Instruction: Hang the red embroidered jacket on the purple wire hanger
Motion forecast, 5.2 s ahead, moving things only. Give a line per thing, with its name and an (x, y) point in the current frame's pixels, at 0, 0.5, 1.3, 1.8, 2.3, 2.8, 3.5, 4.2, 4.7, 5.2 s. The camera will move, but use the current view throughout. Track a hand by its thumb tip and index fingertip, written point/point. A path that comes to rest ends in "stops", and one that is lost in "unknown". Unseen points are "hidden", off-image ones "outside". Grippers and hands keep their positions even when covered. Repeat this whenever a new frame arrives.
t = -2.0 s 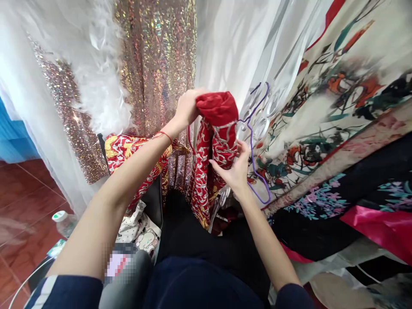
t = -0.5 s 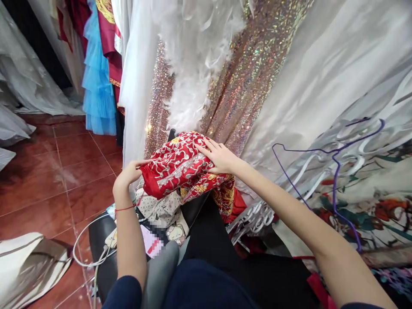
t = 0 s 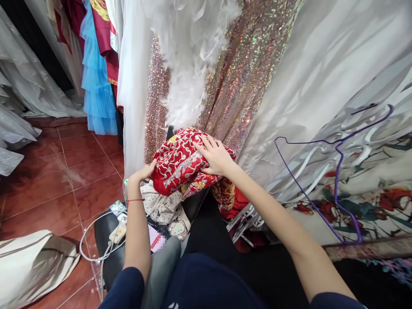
red embroidered garment with drawstring: (180, 160) (173, 162) (196, 117) (390, 191) (296, 208) (294, 198) (299, 201) (296, 218) (294, 220) (292, 221)
left hand: (160, 158)/(158, 166) (157, 159)/(150, 168) (190, 97)/(191, 89) outside/(399, 159) (278, 166)/(266, 154) (271, 167)/(266, 169) (287, 174)/(282, 182) (302, 182)/(291, 189) (281, 175)/(276, 175) (293, 201)/(287, 194)
right hand: (200, 169)/(194, 143) (201, 168)/(195, 142) (226, 133)/(216, 122) unknown

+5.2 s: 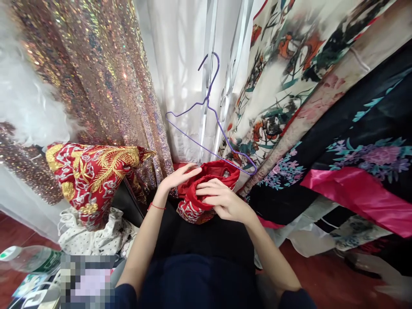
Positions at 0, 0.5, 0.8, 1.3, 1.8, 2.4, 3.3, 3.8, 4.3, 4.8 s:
red embroidered garment with drawstring: (200, 194) (197, 195) (198, 191) (210, 202) (210, 197) (200, 193) (206, 188) (204, 183) (200, 182) (198, 181)
purple wire hanger: (206, 117) (206, 117) (206, 117) (201, 122) (198, 119) (196, 116) (213, 120) (209, 121) stops
left hand: (200, 173)/(199, 167) (155, 148)/(159, 149) (164, 144)/(165, 142) (207, 159)/(209, 162) (214, 167)/(211, 166) (202, 163)/(208, 161) (165, 166)/(170, 164) (156, 137)/(159, 136) unknown
right hand: (211, 200)/(202, 211) (231, 219)/(217, 210) (245, 198)/(236, 199) (257, 187)/(247, 184) (253, 168)/(245, 167) (219, 143)/(219, 146) (241, 135)/(243, 139) (243, 138)/(244, 141) (239, 137)/(241, 141) (240, 139)/(241, 143)

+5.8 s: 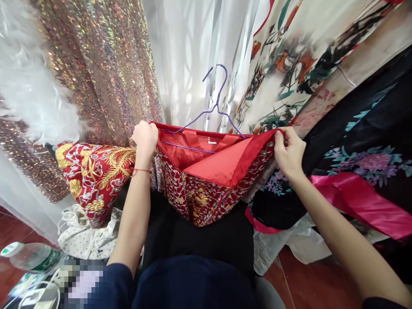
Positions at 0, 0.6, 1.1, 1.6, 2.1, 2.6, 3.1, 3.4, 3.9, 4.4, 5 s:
red embroidered garment with drawstring: (206, 180) (203, 183) (205, 180) (200, 179) (199, 166) (201, 165) (203, 166) (202, 167) (199, 164) (195, 164) (205, 164)
left hand: (150, 126)/(150, 129) (162, 136)/(157, 146) (172, 144)/(162, 158) (169, 153)/(175, 151) (171, 145)/(174, 144) (175, 146)/(177, 147) (174, 144)/(175, 143) (174, 140)/(174, 133) (171, 137)/(166, 127) (171, 139)/(168, 130) (172, 140)/(170, 132)
right hand: (279, 133)/(273, 135) (243, 159)/(239, 144) (209, 148)/(203, 151) (204, 147)/(202, 150) (192, 134)/(191, 139) (193, 131)/(191, 138) (188, 132)/(187, 136) (186, 132)/(177, 130) (182, 123)/(179, 127) (186, 120)/(184, 121) (182, 175)/(182, 178)

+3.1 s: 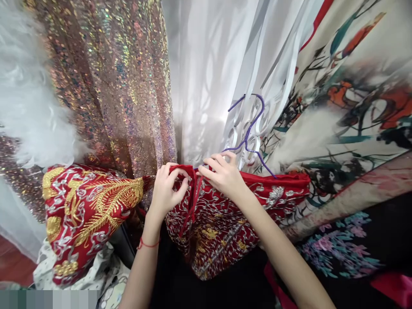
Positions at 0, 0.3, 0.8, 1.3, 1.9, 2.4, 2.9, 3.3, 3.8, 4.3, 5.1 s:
red embroidered garment with drawstring: (220, 219) (219, 219) (216, 217) (209, 215) (222, 207) (221, 203) (227, 207) (229, 207) (228, 203) (229, 201) (219, 200)
left hand: (185, 178)/(186, 178) (184, 173)/(185, 166) (181, 169)/(177, 156) (181, 172)/(179, 161) (182, 173)/(181, 163) (177, 186)/(173, 169) (182, 224)/(181, 232) (182, 221)/(183, 231) (189, 224)/(194, 231) (187, 225)/(189, 228) (172, 154)/(168, 165)
right hand: (204, 167)/(202, 171) (201, 165)/(190, 162) (198, 156)/(193, 161) (204, 157)/(201, 156) (190, 210)/(189, 213) (188, 214)/(190, 218) (184, 220)/(185, 231) (183, 215)/(183, 225) (192, 186)/(185, 194) (190, 182)/(181, 190) (281, 177)/(279, 192)

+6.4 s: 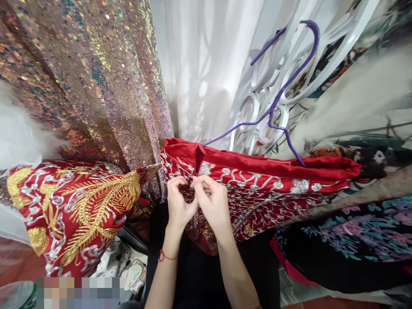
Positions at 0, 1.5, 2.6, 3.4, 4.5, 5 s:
red embroidered garment with drawstring: (241, 196) (246, 195) (253, 193) (250, 191) stops
left hand: (194, 187)/(187, 184) (184, 189)/(189, 190) (201, 199)/(208, 203) (197, 206)/(200, 200) (185, 208)/(181, 198) (184, 205)/(181, 199)
right hand: (194, 178)/(196, 193) (199, 199)/(200, 183) (212, 212)/(208, 215) (207, 216)/(204, 219) (191, 210)/(185, 214) (195, 209)/(187, 218)

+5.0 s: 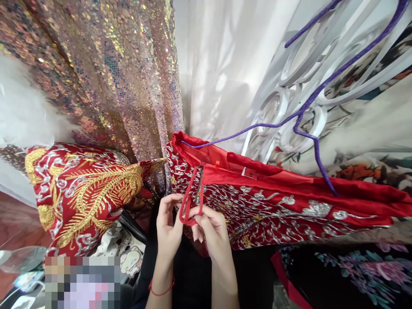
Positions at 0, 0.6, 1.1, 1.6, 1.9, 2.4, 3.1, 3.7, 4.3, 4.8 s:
red embroidered garment with drawstring: (257, 206) (260, 204) (257, 205) (255, 205) (256, 206) (256, 204) (258, 204) (259, 204) (259, 207) (241, 211)
left hand: (183, 206)/(181, 199) (183, 211)/(183, 206) (185, 209)/(187, 202) (192, 210)/(190, 199) (189, 214)/(185, 202) (184, 213)/(188, 209) (162, 203)/(172, 220) (196, 204)/(200, 201) (199, 190)/(201, 185) (174, 158)/(175, 160)
right hand: (195, 213)/(185, 220) (198, 213)/(185, 209) (199, 207)/(194, 209) (194, 218)/(191, 222) (194, 215)/(191, 210) (200, 212)/(200, 218) (207, 210)/(203, 214) (207, 204)/(207, 201) (198, 200)/(198, 192) (240, 166)/(230, 175)

